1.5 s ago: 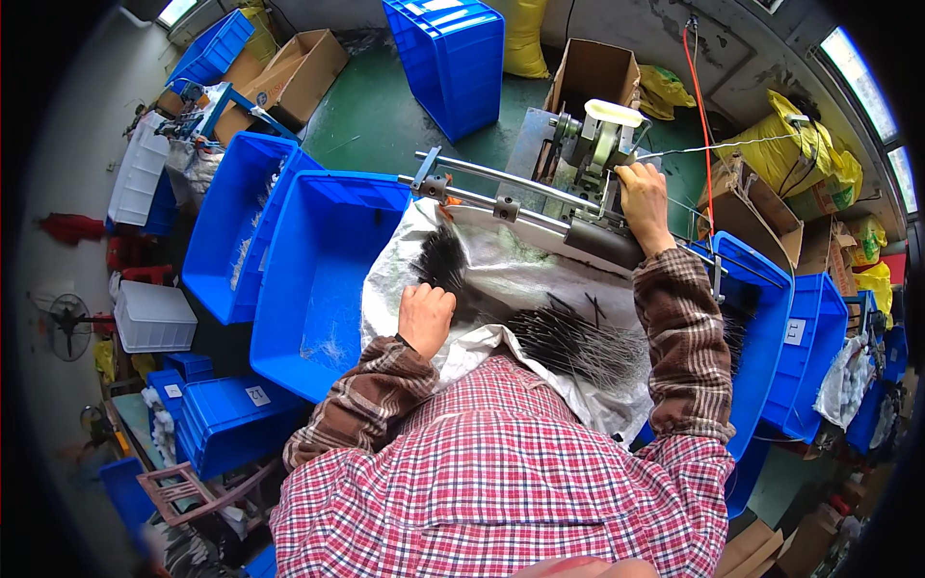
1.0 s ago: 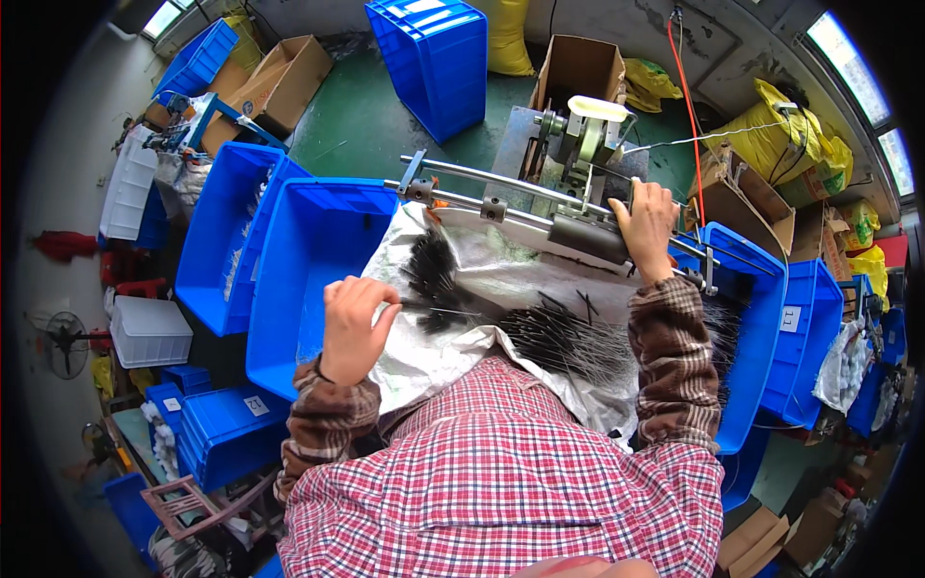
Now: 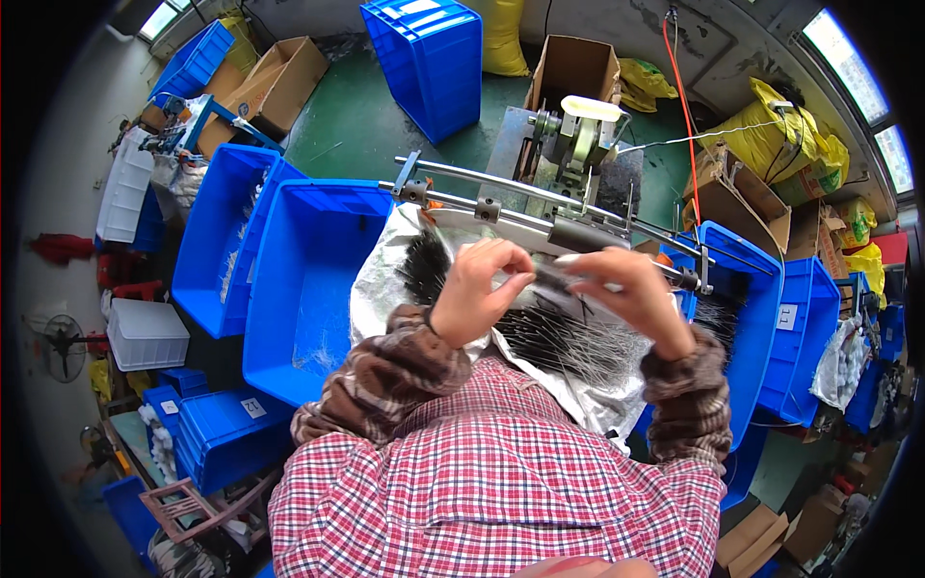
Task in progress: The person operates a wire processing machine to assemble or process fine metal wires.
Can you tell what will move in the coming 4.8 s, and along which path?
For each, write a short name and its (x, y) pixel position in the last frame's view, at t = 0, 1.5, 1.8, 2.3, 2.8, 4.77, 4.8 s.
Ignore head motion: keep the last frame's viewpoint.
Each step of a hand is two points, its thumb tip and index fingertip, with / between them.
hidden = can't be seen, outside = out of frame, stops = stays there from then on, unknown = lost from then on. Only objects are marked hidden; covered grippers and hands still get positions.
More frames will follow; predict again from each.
sliding machine carriage with dark cylinder: (587, 237) (584, 238) (544, 226) (591, 242) stops
thin wire brush: (549, 280) (607, 173) hidden hidden hidden hidden hidden
thin wire brush: hidden hidden (444, 287) (487, 291) hidden hidden hidden
left hand: (528, 281)/(522, 273) (410, 274)/(410, 273) (397, 273)/(400, 271) (453, 274)/(453, 265) (469, 253)/(467, 222) (505, 265)/(503, 256) (517, 266)/(514, 257)
right hand: (579, 289)/(570, 268) (606, 204)/(629, 183) (575, 189)/(591, 176) (656, 215)/(654, 211) (604, 193)/(604, 188) (637, 252)/(633, 237) (627, 272)/(621, 251)

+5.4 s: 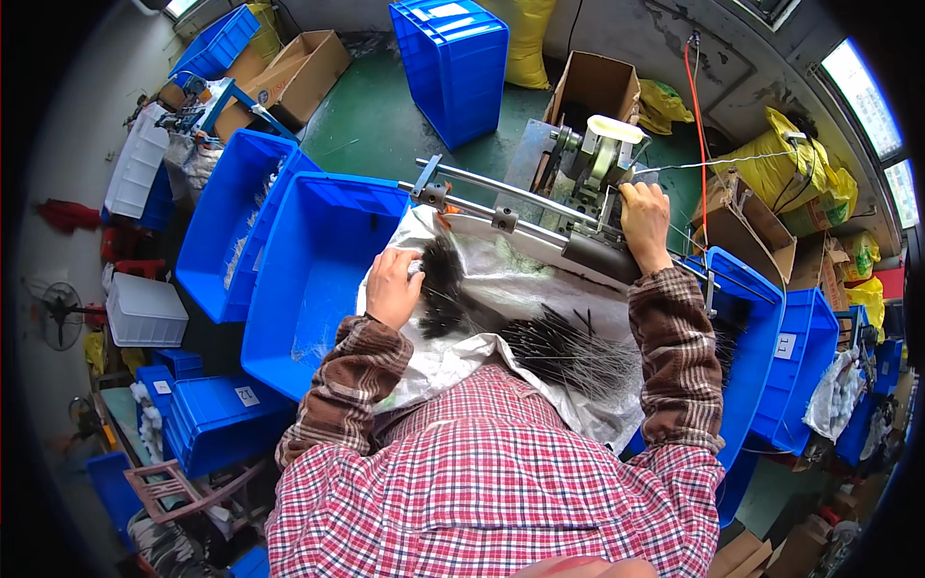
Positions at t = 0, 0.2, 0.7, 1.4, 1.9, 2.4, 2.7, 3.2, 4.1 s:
sliding machine carriage with dark cylinder: (600, 257) (599, 257) (601, 259) (555, 237) (599, 257) (599, 257) (597, 257) (599, 257) (588, 253)
thin wire brush: hidden hidden (434, 293) (487, 287) (504, 293) hidden hidden hidden (615, 188)
left hand: (418, 276)/(415, 256) (411, 281)/(406, 264) (398, 280)/(398, 277) (412, 271)/(415, 262) (476, 283)/(477, 275) (473, 255)/(476, 233) (442, 260)/(441, 246) (437, 259)/(435, 255) (433, 259)/(434, 255)
right hand: (623, 197)/(619, 191) (624, 196)/(619, 189) (622, 198)/(616, 183) (588, 206)/(606, 190) (669, 240)/(668, 233) (615, 207)/(614, 203) (614, 193)/(612, 187) (617, 194)/(613, 184) (621, 216)/(636, 199)

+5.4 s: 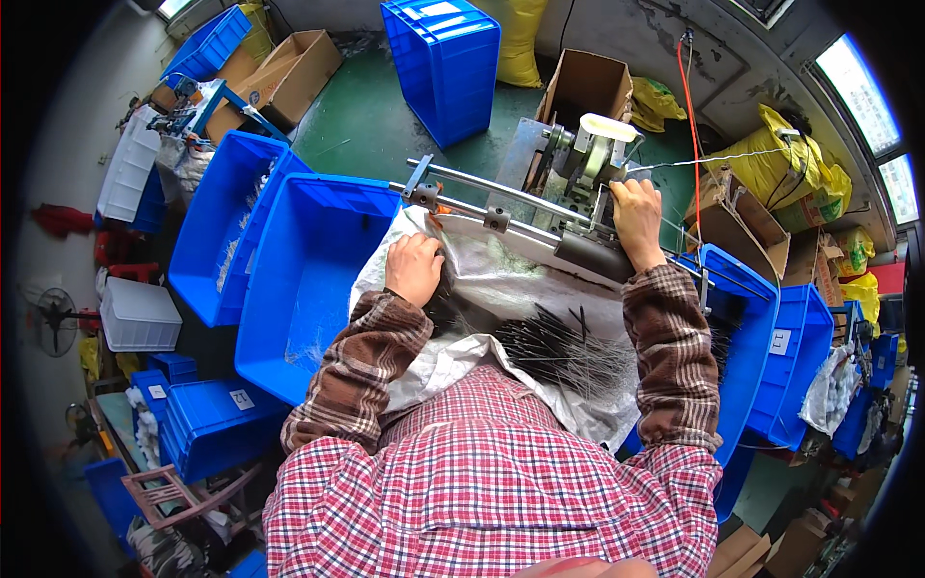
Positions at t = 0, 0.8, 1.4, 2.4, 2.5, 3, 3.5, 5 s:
sliding machine carriage with dark cylinder: (593, 256) (545, 235) (600, 259) (595, 256) (596, 257) (599, 259) (564, 243) (595, 257)
left hand: (440, 261)/(437, 247) (440, 252)/(438, 248) (399, 262)/(398, 256) (436, 260)/(431, 244) (435, 260)/(430, 245) (433, 255)/(433, 249) (412, 243)/(410, 234) (449, 305)/(452, 292)
right hand: (614, 194)/(610, 188) (580, 204)/(599, 190) (669, 242)/(669, 237) (620, 199)/(614, 187) (621, 199)/(615, 188) (616, 200)/(614, 183) (592, 208)/(612, 192) (619, 197)/(613, 188)

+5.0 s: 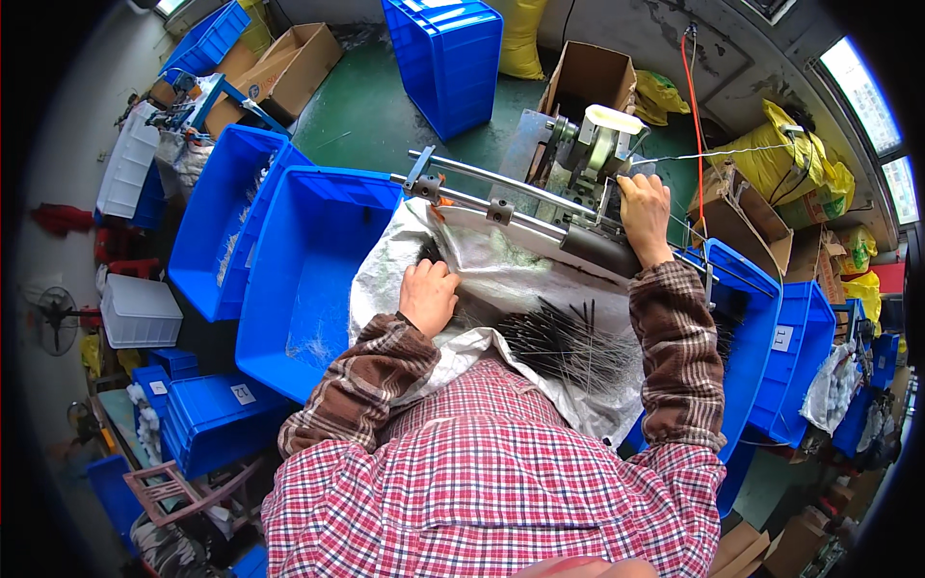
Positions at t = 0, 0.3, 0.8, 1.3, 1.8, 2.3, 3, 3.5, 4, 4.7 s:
sliding machine carriage with dark cylinder: (598, 250) (600, 252) (591, 247) (596, 247) (596, 247) (601, 252) (601, 253) (550, 230) (597, 249) (596, 250)
thin wire brush: hidden hidden (456, 293) (462, 280) (578, 270) (599, 226) (617, 182) hidden hidden hidden
thin wire brush: hidden hidden hidden hidden hidden hidden hidden (482, 312) (529, 303) hidden
left hand: (451, 298)/(454, 284) (446, 291)/(449, 287) (422, 281)/(421, 281) (409, 264)/(410, 260) (565, 273)/(566, 265) (442, 313)/(441, 301) (419, 309)/(419, 307) (420, 300)/(418, 296) (495, 291)/(495, 284) (451, 315)/(451, 308)
right hand: (623, 190)/(617, 181) (620, 190)/(614, 177) (616, 211)/(639, 193) (641, 202)/(647, 193) (576, 285)/(575, 263) (623, 191)/(617, 182) (627, 198)/(632, 178) (585, 197)/(603, 181) (659, 210)/(659, 212) (617, 187)/(612, 180)

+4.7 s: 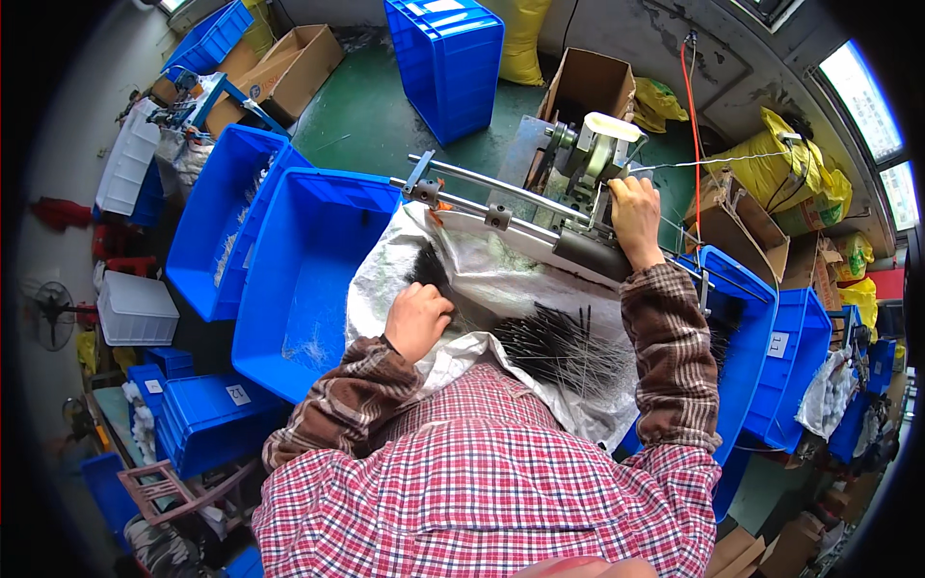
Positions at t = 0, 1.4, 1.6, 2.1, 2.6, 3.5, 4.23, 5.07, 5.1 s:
sliding machine carriage with dark cylinder: (591, 256) (593, 255) (593, 255) (593, 255) (592, 256) (572, 246) (586, 246) (595, 257) (594, 256)
thin wire brush: hidden (470, 315) (523, 309) hidden hidden hidden hidden hidden hidden
thin wire brush: hidden hidden hidden hidden hidden (428, 329) (547, 273) hidden hidden
left hand: (446, 319)/(446, 312) (404, 304)/(402, 297) (482, 303)/(480, 295) (477, 292)/(474, 279) (418, 329)/(418, 322) (392, 330)/(394, 324) (525, 288)/(524, 274) (420, 333)/(423, 329) (419, 333)/(421, 329)
right hand: (613, 193)/(608, 186) (637, 206)/(641, 196) (657, 223)/(657, 223) (617, 205)/(614, 201) (613, 192)/(608, 184) (603, 214)/(620, 194) (578, 275)/(573, 267) (614, 194)/(612, 183) (615, 196)/(614, 183)

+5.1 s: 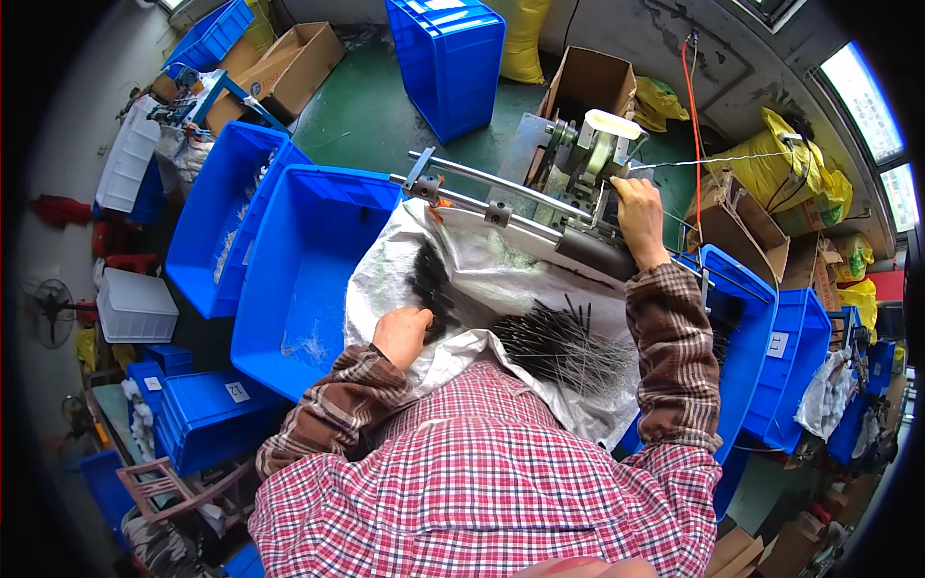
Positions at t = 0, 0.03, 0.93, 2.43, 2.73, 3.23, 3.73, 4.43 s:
sliding machine carriage with dark cylinder: (594, 254) (593, 253) (591, 252) (592, 251) (591, 252) (555, 238) (598, 254) (592, 253)
thin wire brush: hidden hidden (483, 324) hidden (620, 189) hidden hidden hidden
thin wire brush: hidden hidden hidden hidden (437, 326) (456, 327) (504, 296) hidden
left hand: (419, 331)/(421, 327) (417, 331)/(419, 327) (410, 305)/(415, 299) (411, 333)/(417, 327) (402, 322)/(404, 320) (398, 311)/(401, 306) (472, 291)/(475, 284) (427, 277)/(428, 262)
right hand: (612, 191)/(610, 180) (613, 193)/(612, 180) (642, 203)/(644, 196) (612, 190)/(607, 181) (618, 216)/(641, 194) (587, 206)/(605, 185) (665, 257)/(663, 247) (612, 191)/(609, 185)

